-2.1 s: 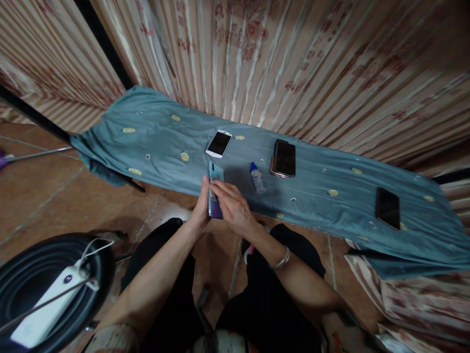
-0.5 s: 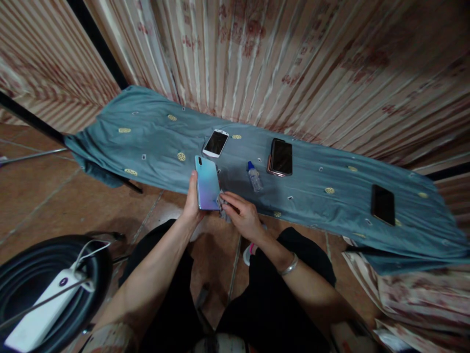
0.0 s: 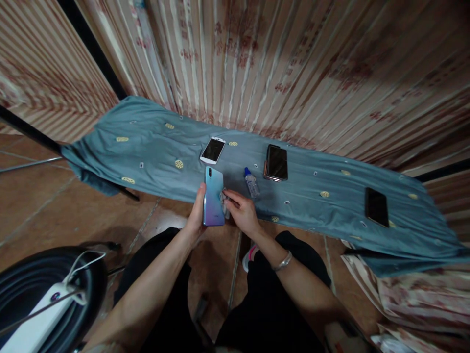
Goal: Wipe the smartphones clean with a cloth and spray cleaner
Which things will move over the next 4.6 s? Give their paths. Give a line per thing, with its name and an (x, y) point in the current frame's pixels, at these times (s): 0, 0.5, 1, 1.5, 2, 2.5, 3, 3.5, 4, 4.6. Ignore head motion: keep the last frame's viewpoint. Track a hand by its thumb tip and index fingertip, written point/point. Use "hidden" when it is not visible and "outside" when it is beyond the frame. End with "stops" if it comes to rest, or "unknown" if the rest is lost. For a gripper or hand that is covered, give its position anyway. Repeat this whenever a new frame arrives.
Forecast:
blue-purple gradient smartphone: (214, 197) (217, 199) (222, 203) (224, 208) (219, 201) (219, 201) (217, 200) (216, 199) (216, 199) (214, 197)
small white cleaning cloth: (225, 204) (227, 196) (230, 182) (225, 179) (227, 181) (226, 182) (224, 186) (222, 189) (222, 192) (223, 200)
left hand: (205, 180)/(220, 185) (207, 185)/(224, 185) (214, 188)/(232, 200) (217, 192)/(234, 204) (210, 188)/(231, 195) (207, 190)/(225, 190) (206, 189)/(223, 187) (204, 187)/(221, 185) (203, 187)/(220, 184) (201, 183)/(222, 184)
right hand: (224, 201)/(219, 192) (226, 191)/(220, 184) (232, 182)/(225, 173) (229, 181)/(219, 174) (231, 183)/(225, 174) (229, 186)/(223, 176) (228, 189)/(220, 181) (227, 192)/(218, 184) (227, 194)/(218, 187) (227, 202)/(218, 196)

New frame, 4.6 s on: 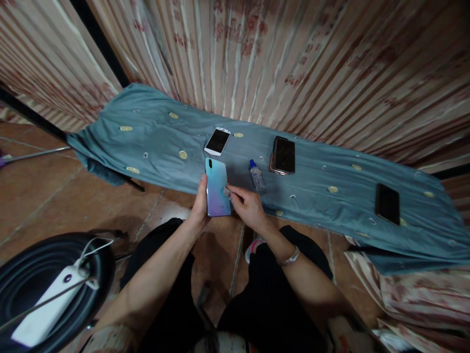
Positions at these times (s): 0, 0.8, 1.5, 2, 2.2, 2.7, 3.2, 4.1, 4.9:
blue-purple gradient smartphone: (217, 188) (214, 186) (213, 185) (218, 187) (221, 190) (225, 193) (226, 195) (233, 201) (234, 199)
small white cleaning cloth: (227, 192) (233, 219) (230, 219) (227, 210) (228, 206) (232, 205) (233, 203) (241, 185) (240, 175)
left hand: (204, 174)/(226, 176) (204, 172)/(222, 176) (207, 170)/(219, 181) (220, 178)/(223, 185) (225, 181)/(225, 185) (229, 184)/(226, 184) (230, 186)/(226, 184) (242, 196)/(233, 189) (243, 204)/(235, 189)
right hand: (231, 194)/(222, 188) (230, 209)/(221, 206) (227, 213)/(218, 211) (223, 204)/(218, 201) (225, 199)/(221, 196) (227, 198)/(223, 194) (226, 196)/(224, 189) (238, 178)/(236, 175) (240, 173)/(236, 174)

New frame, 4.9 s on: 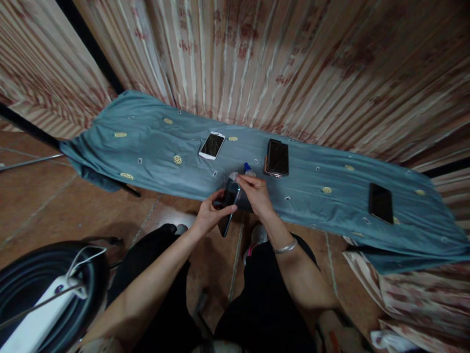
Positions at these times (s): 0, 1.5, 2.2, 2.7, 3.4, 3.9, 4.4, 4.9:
blue-purple gradient smartphone: (228, 203) (222, 200) (218, 199) (216, 196) (206, 186) (210, 186) (218, 195) (225, 207)
small white cleaning cloth: (234, 178) (231, 190) (229, 194) (228, 195) (229, 206) (232, 213) (225, 204) (224, 199)
left hand: (237, 207)/(230, 193) (217, 186)/(221, 192) (211, 184)/(218, 187) (212, 182)/(216, 184) (201, 175)/(202, 177) (210, 180)/(201, 174) (212, 181)/(213, 187) (219, 187)/(223, 194)
right hand: (234, 177)/(231, 177) (226, 182)/(222, 179) (225, 186)/(221, 187) (225, 188)/(219, 188) (228, 197)/(220, 197) (230, 207)/(218, 202) (228, 201)/(214, 193) (231, 200)/(213, 187)

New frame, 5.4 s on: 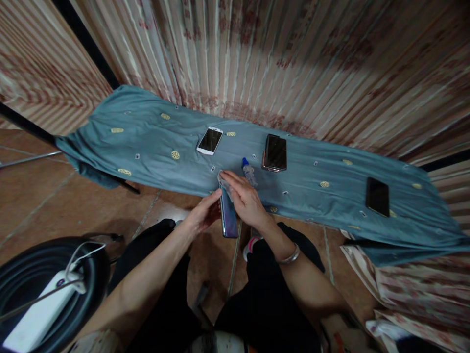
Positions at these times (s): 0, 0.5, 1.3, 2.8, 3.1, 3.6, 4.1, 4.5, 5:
blue-purple gradient smartphone: (228, 207) (223, 204) (221, 200) (221, 201) (218, 198) (215, 193) (210, 188) (206, 184) (206, 184)
small white cleaning cloth: (223, 182) (227, 186) (225, 187) (222, 192) (217, 192) (216, 197) (217, 202) (224, 207) (227, 205)
left hand: (222, 190)/(227, 196) (219, 185)/(224, 190) (215, 181)/(223, 187) (216, 182)/(221, 189) (211, 178)/(216, 187) (209, 175)/(215, 186) (204, 174)/(214, 181) (196, 170)/(208, 175) (193, 168)/(205, 174)
right hand: (231, 188)/(216, 173) (232, 188)/(219, 175) (231, 191)/(217, 180) (227, 193)/(210, 180) (224, 194)/(207, 186) (224, 199)/(207, 194) (227, 203)/(211, 203) (229, 204)/(215, 205) (232, 202)/(219, 202)

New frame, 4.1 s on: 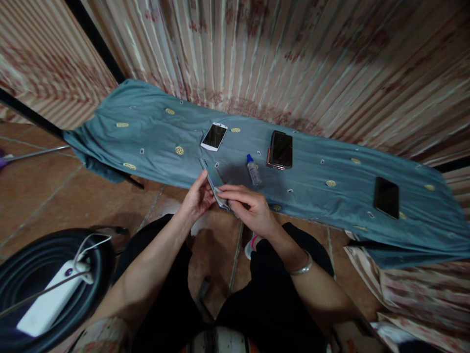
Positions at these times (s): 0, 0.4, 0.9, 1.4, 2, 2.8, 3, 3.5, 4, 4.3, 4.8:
blue-purple gradient smartphone: (214, 183) (210, 179) (210, 180) (217, 185) (225, 193) (229, 197) (229, 196) (234, 176) (243, 169) (250, 173) (280, 160)
small white cleaning cloth: (222, 198) (228, 203) (231, 201) (230, 197) (232, 190) (232, 188) (231, 189) (245, 191) (256, 188) (268, 183) (292, 185)
left hand: (208, 169)/(218, 177) (201, 166)/(212, 171) (197, 163)/(209, 169) (208, 169)/(218, 174) (220, 177)/(224, 182) (224, 180)/(228, 184) (224, 180)/(227, 184) (235, 170)/(234, 178) (243, 165)/(240, 162) (241, 161)/(240, 157) (267, 183)/(264, 169)
right hand: (231, 199)/(215, 198) (234, 200)/(219, 201) (236, 199)/(223, 198) (235, 196)/(222, 193) (235, 188)/(224, 184) (234, 187)/(225, 181) (233, 188)/(224, 183) (229, 193)/(231, 176) (243, 185)/(241, 181) (259, 175)/(257, 177) (286, 166)/(286, 170)

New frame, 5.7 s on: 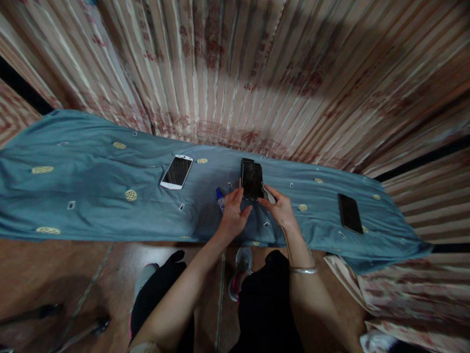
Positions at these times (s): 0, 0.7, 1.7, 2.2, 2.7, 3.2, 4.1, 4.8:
small white cleaning cloth: (270, 196) (274, 192) (225, 202) (192, 204) (188, 208) (183, 213) (184, 211) (193, 210)
clear spray bottle with blue cap: (222, 200) (222, 200) (221, 200) (220, 200) (217, 216) (205, 223) (205, 217) hidden
left hand: (249, 207)/(245, 189) (255, 207)/(250, 189) (224, 200)/(222, 196) (192, 197)/(193, 195) (185, 201)/(186, 199) (182, 206)/(185, 205) (184, 204)/(186, 203) (185, 201)/(188, 200)
right hand: (257, 198)/(261, 186) (269, 191)/(269, 183) (227, 192)/(221, 192) (213, 207)/(218, 191) (211, 205)/(203, 193) (189, 220)/(190, 197) (194, 214)/(187, 201) (203, 202)/(202, 196)

